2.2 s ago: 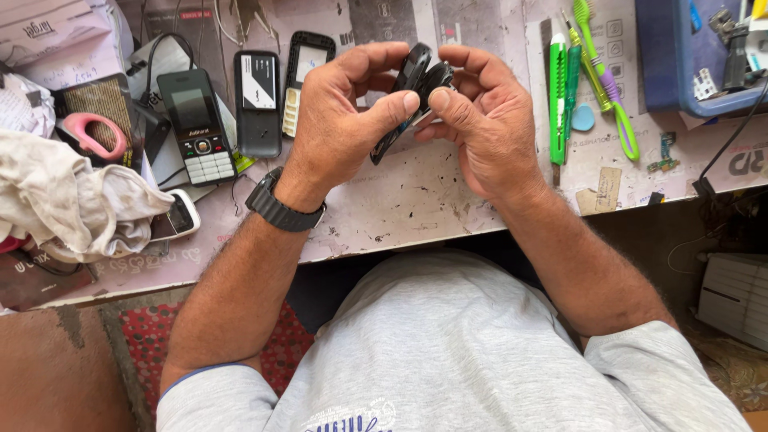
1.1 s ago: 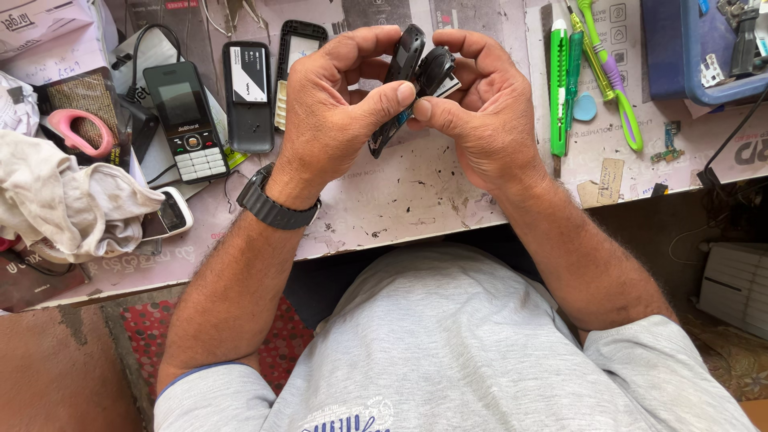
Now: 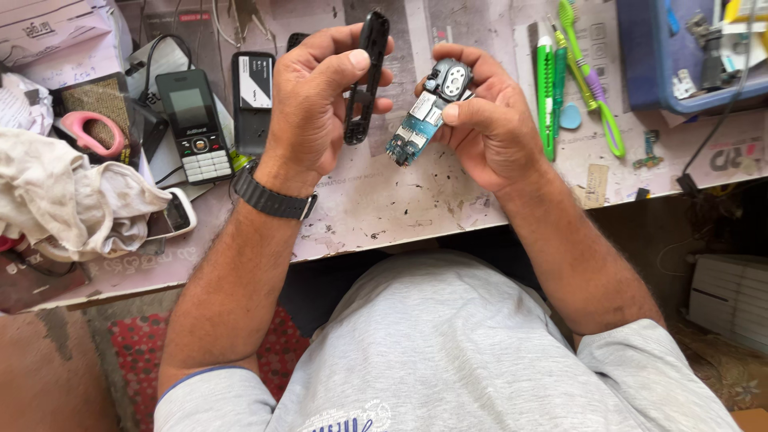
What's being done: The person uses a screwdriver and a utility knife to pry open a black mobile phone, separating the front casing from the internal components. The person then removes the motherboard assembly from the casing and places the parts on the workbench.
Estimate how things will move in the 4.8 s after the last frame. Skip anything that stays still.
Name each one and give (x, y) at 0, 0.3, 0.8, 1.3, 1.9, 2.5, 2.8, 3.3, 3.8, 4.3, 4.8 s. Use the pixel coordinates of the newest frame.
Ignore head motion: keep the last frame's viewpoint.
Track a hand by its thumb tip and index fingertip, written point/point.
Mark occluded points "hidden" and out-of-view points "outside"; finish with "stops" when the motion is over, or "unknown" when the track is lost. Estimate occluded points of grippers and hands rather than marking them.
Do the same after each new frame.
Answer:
black plastic phone housing frame: (366, 78) (358, 78) (356, 89) (363, 87) (363, 89) (375, 67) (375, 64) (326, 76) stops
phone motherboard assembly: (428, 112) (444, 117) (450, 140) stops
left hand: (361, 60)/(377, 32) (339, 58)/(367, 38) (331, 63)/(364, 62) (333, 58)/(372, 54) (336, 48)/(374, 60) outside/(390, 17) (367, 33)/(386, 27) (368, 44)/outside (417, 99)/(401, 40) (427, 128)/(375, 67) (432, 139)/(439, 108)
right hand: (449, 113)/(440, 51) (464, 122)/(439, 56) (452, 140)/(416, 96) (456, 129)/(425, 84) (507, 100)/(518, 83) (521, 114)/(534, 107) (521, 115)/(532, 108) (530, 129)/(542, 127) (550, 141)/(560, 139) (555, 147)/(565, 147) (545, 143)/(555, 142)

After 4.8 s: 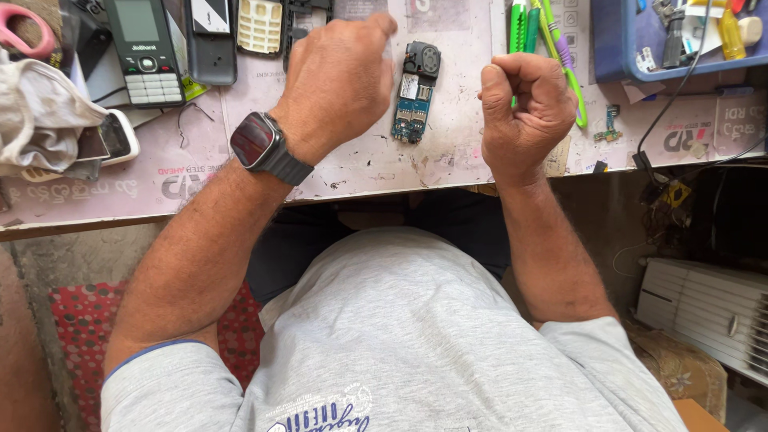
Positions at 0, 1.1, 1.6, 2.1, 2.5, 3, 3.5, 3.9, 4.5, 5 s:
phone motherboard assembly: (415, 92) (415, 92) (417, 90) (415, 87) (419, 85) (419, 87) (413, 95) (415, 70) (422, 82) (421, 64)
left hand: (379, 59)/(388, 27) (353, 69)/(343, 37) (362, 82)/(358, 76) (367, 83)/(354, 90) (318, 53)/(313, 35) (316, 53)/(304, 15) (312, 47)/(302, 13) (333, 63)/(332, 20) (400, 101)/(409, 29) (383, 81)/(402, 9)
right hand: (488, 64)/(497, 63) (418, 58)/(417, 11) (416, 55)/(415, 4) (381, 87)/(413, 22) (379, 89)/(392, 22) (386, 99)/(392, 57) (380, 84)/(381, 65) (397, 66)/(401, 39) (410, 66)/(403, 55) (398, 40)/(393, 26)

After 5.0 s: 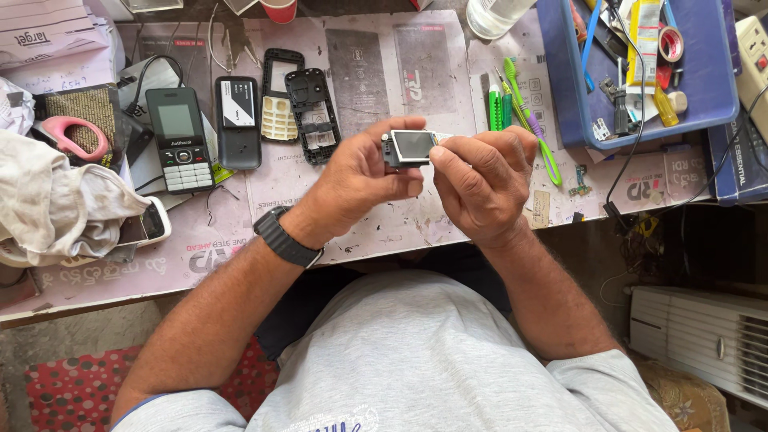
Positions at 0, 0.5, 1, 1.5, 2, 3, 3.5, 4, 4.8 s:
phone motherboard assembly: (428, 148) (407, 136) (402, 154) (399, 140) (386, 120) (389, 107) (387, 107) (393, 102) (402, 99)
left hand: (419, 185)/(425, 123) (403, 176)/(412, 95) (398, 127)/(439, 118) (392, 101)/(427, 104) (367, 72)/(408, 84) (371, 64)/(412, 75) (370, 61)/(412, 72) (368, 57)/(410, 63) (384, 111)/(420, 62)
right hand: (430, 153)/(432, 151) (416, 141)/(424, 134) (416, 155)/(413, 138) (446, 152)/(460, 141) (420, 158)/(434, 134) (404, 149)/(411, 136) (404, 149)/(409, 139) (414, 142)/(423, 132) (422, 140)/(431, 130)

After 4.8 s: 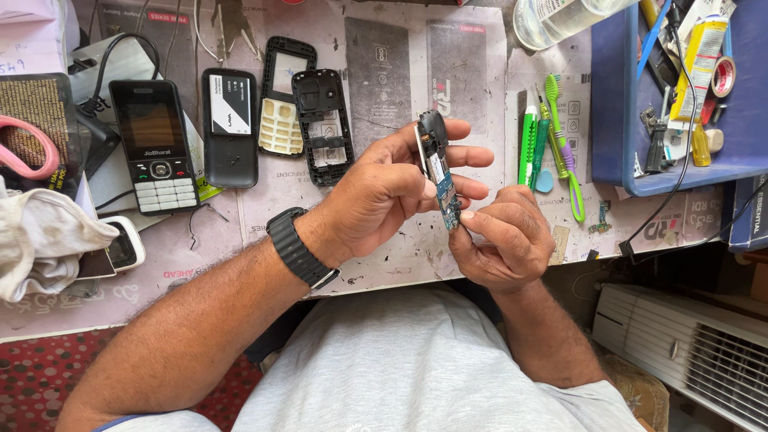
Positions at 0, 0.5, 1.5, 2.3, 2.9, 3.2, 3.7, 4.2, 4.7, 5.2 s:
black plastic phone housing frame: (323, 126) (323, 126) (323, 126) (323, 126) (323, 126) (323, 126) (323, 126) (323, 126) (317, 125) (282, 141)
phone motherboard assembly: (438, 170) (439, 171) (437, 170) (428, 172) (428, 173) (414, 180) (407, 190) (134, 123) (128, 93) (159, 111)
left hand: (418, 192)/(463, 125) (417, 183)/(468, 131) (423, 182)/(466, 134) (420, 133)/(466, 136) (391, 115)/(462, 135) (398, 135)/(452, 137) (412, 167)/(441, 141) (16, 56)/(94, 54) (45, 38)/outside (85, 64)/outside
right hand: (452, 214)/(469, 216) (452, 217)/(470, 219) (451, 214)/(468, 218) (440, 217)/(453, 221) (436, 230)/(470, 204) (450, 209)/(476, 192) (462, 235)/(467, 227) (335, 252)/(311, 165) (306, 223)/(268, 112) (258, 229)/(241, 90)

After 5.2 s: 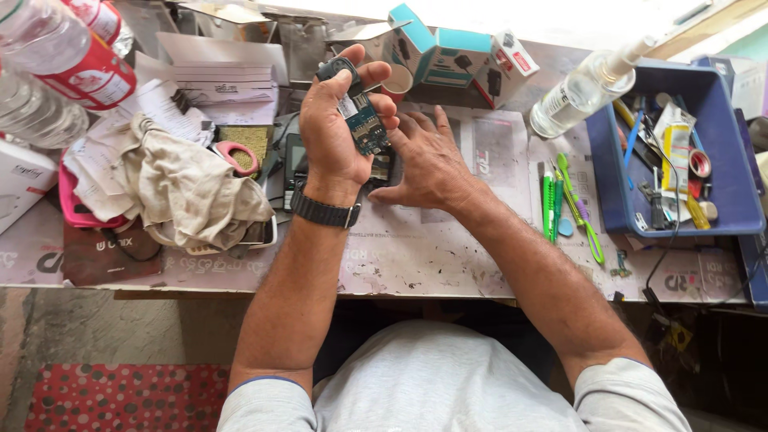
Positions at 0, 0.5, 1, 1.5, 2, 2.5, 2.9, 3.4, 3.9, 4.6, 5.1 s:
black plastic phone housing frame: (383, 166) (384, 144) stops
phone motherboard assembly: (355, 107) (452, 191) (468, 191) (469, 185) (467, 180) (466, 179) (463, 175) stops
green utility knife: (548, 204) (548, 204) (546, 212) (591, 199) (535, 195) (638, 251) (582, 222) (606, 206) (584, 198) stops
left hand: (341, 77)/(359, 51) (461, 157)/(478, 165) (477, 156)/(490, 168) (473, 142)/(494, 162) (470, 137)/(492, 160) (465, 135)/(491, 159) (459, 126)/(489, 155) (455, 124)/(488, 153) (454, 126)/(487, 154) (452, 121)/(485, 149) (457, 121)/(481, 146)
right hand: (371, 203)/(380, 116) (581, 197)/(602, 176) (551, 239)/(566, 210) (565, 219)/(584, 181) (543, 216)/(556, 177) (594, 216)/(593, 200) (586, 217)/(595, 186) (611, 211)/(611, 179) (589, 211)/(599, 184) (469, 222)/(483, 208) (456, 217)/(471, 199)

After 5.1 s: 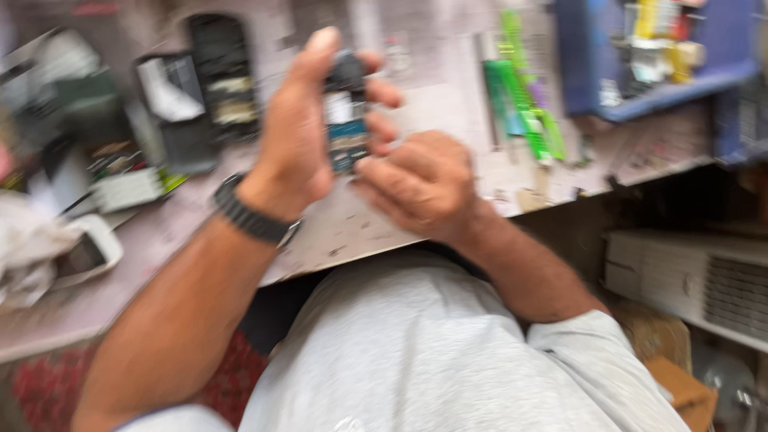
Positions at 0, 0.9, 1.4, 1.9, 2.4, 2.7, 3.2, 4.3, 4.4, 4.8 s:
phone motherboard assembly: (347, 113) (349, 124) (349, 124) (350, 125) (356, 127) (353, 122) (368, 108) (359, 97) stops
green and purple toothbrush: (532, 86) (533, 90) (553, 87) (475, 143) (473, 78) stops
left hand: (316, 35)/(372, 60) (324, 51)/(381, 78) (325, 54)/(381, 75) (325, 52)/(381, 74) (313, 50)/(392, 73) (290, 38)/(391, 68) (303, 26)/(406, 57) (294, 10)/(395, 51) stops
right hand: (355, 185)/(365, 165) (542, 127)/(556, 93) (561, 122)/(580, 94) (479, 167)/(494, 140) (413, 193)/(444, 166) (355, 199)/(396, 155) (367, 178)/(435, 99) (366, 182)/(437, 73) stops

